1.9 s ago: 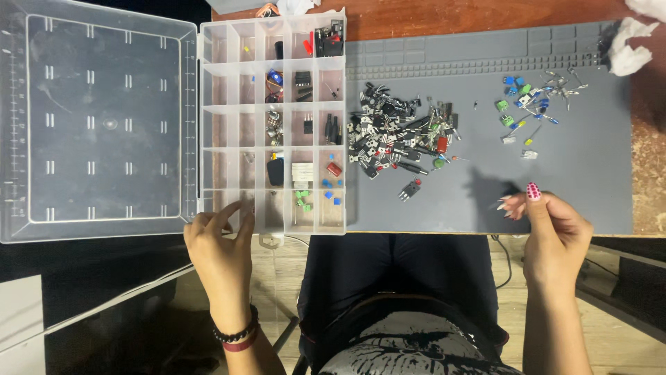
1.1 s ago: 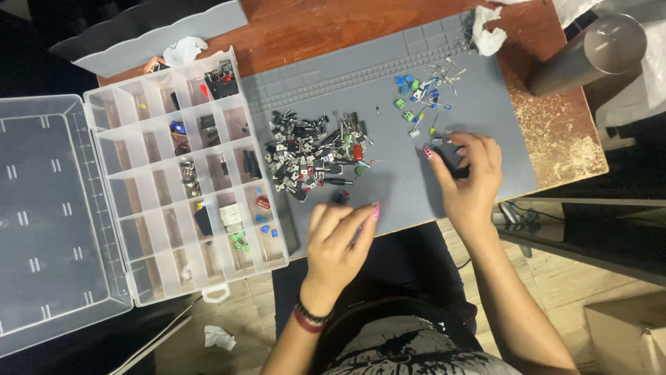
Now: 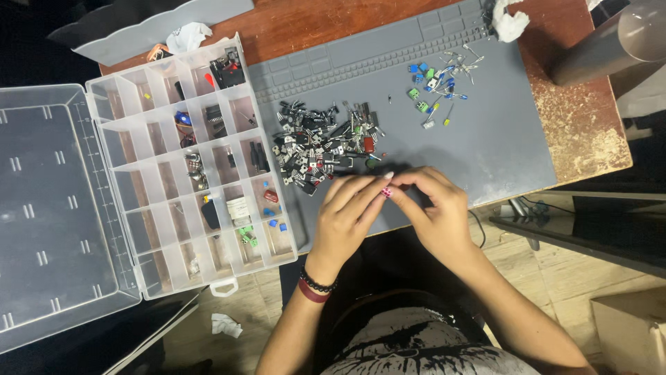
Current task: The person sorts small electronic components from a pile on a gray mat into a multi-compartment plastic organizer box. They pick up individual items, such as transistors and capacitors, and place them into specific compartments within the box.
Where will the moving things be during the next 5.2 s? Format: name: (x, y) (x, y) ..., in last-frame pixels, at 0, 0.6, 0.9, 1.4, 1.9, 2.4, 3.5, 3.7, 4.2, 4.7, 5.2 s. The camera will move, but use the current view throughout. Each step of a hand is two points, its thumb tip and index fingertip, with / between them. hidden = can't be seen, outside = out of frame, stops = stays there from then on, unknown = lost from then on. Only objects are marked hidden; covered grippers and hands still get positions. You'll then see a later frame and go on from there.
small white plastic connector: hidden (362, 182) (352, 184) (358, 189) (406, 174) (401, 165) (381, 147) (374, 149) hidden hidden hidden
left hand: (384, 193)/(390, 180) (348, 180)/(358, 176) (341, 178)/(354, 196) (347, 186)/(365, 193) (365, 266)/(359, 278) (351, 333)/(349, 336) (358, 155)/(371, 152) (348, 155)/(356, 146) (391, 175)/(393, 149) (376, 166)/(380, 153) (374, 164)/(374, 170)
right hand: (387, 189)/(391, 185) (391, 184)/(393, 179) (384, 194)/(389, 178) (366, 197)/(366, 183) (409, 185)/(414, 175) (409, 169)/(404, 159) (376, 154)/(383, 130) (373, 157)/(378, 145) (391, 159)/(393, 155) (394, 152)/(391, 178) (374, 176)/(378, 162)

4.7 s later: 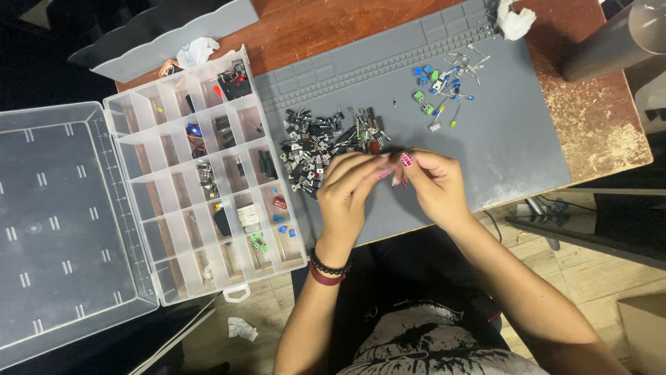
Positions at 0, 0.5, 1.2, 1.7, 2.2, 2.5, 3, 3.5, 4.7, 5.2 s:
small white plastic connector: hidden hidden (397, 159) (396, 161) (388, 162) (388, 164) (388, 166) hidden (172, 299) hidden
left hand: (383, 171)/(386, 158) (381, 168)/(381, 175) (393, 174)/(392, 148) (391, 168)/(392, 157) (376, 164)/(379, 159) (374, 167)/(377, 162) (380, 164)/(391, 167) (392, 179)/(400, 154) (188, 280)/(177, 276) (192, 287)/(179, 277)
right hand: (400, 155)/(399, 182) (381, 180)/(384, 167) (403, 155)/(389, 161) (413, 157)/(389, 174) (395, 172)/(390, 148) (390, 173)/(377, 153) (404, 161)/(396, 155) (399, 167)/(396, 165) (398, 163)/(403, 194) (367, 222)/(358, 201)

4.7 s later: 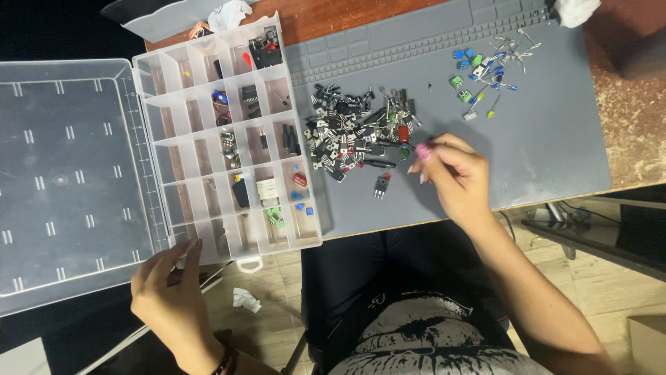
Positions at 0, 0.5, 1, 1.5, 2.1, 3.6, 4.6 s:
black three-legged power transistor: (382, 184) (382, 184) (378, 193) (378, 170) (394, 124) (397, 139) (394, 135)
left hand: (197, 246)/(186, 241) (200, 254)/(189, 242) (209, 250)/(197, 242) (210, 230)/(208, 229) (384, 126)/(380, 129) (389, 136)/(390, 159) (400, 142)/(394, 144)
right hand: (420, 149)/(422, 182) (381, 207)/(374, 185) (382, 205)/(375, 186) (387, 180)/(380, 174) (407, 111)/(397, 108) (413, 128)/(403, 146) (412, 129)/(406, 165)

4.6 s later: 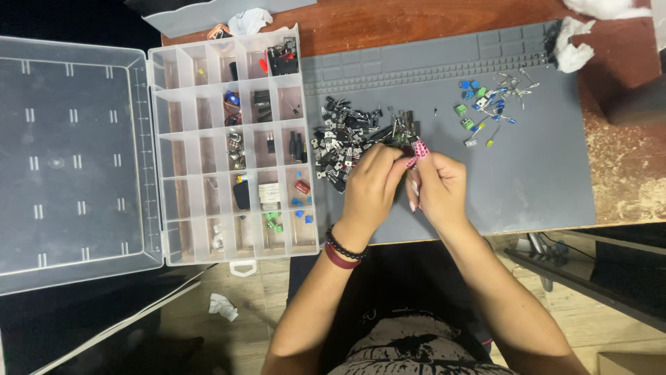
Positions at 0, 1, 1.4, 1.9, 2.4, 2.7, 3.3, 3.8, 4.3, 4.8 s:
black three-legged power transistor: (410, 152) (394, 153) (407, 154) (422, 155) (411, 149) (412, 151) (325, 216) (245, 187) (186, 165) (186, 165)
left hand: (411, 159)/(404, 161) (383, 146)/(385, 175) (395, 152)/(399, 158) (417, 165)/(422, 145) (398, 155)/(396, 148) (400, 164)/(395, 157) (313, 232)/(307, 223) (145, 159)/(149, 164) (163, 159)/(172, 168) (163, 169)/(179, 169)
right hand: (421, 149)/(412, 183) (397, 164)/(405, 154) (412, 152)/(414, 161) (443, 139)/(435, 158) (421, 149)/(412, 157) (434, 149)/(415, 147) (458, 145)/(417, 154) (447, 142)/(415, 161) (445, 140)/(414, 161) (441, 142)/(413, 160)

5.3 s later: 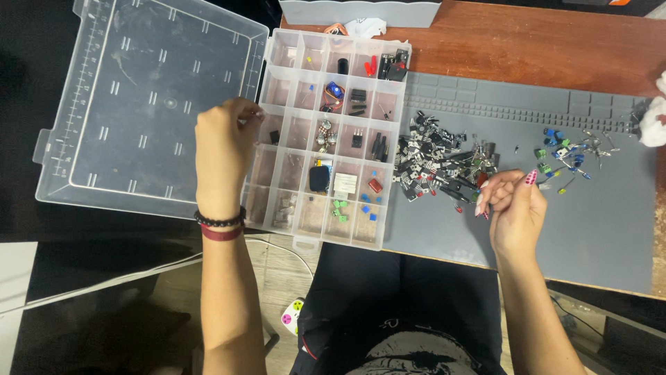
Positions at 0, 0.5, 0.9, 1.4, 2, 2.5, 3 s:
red film capacitor: (482, 179) (482, 179) (482, 179) (482, 190) (520, 189) (488, 198) (476, 203)
left hand: (256, 118)/(262, 116) (505, 230)/(495, 217) (486, 195)/(480, 201) (479, 206)/(471, 213) (458, 195)/(455, 202) (468, 198)/(469, 197) (474, 210)/(469, 216)
right hand: (530, 176)/(492, 188) (487, 182)/(503, 181) (475, 198)/(495, 166) (481, 195)/(486, 180) (528, 185)/(526, 179) (500, 197)/(499, 190) (481, 204)/(479, 197)

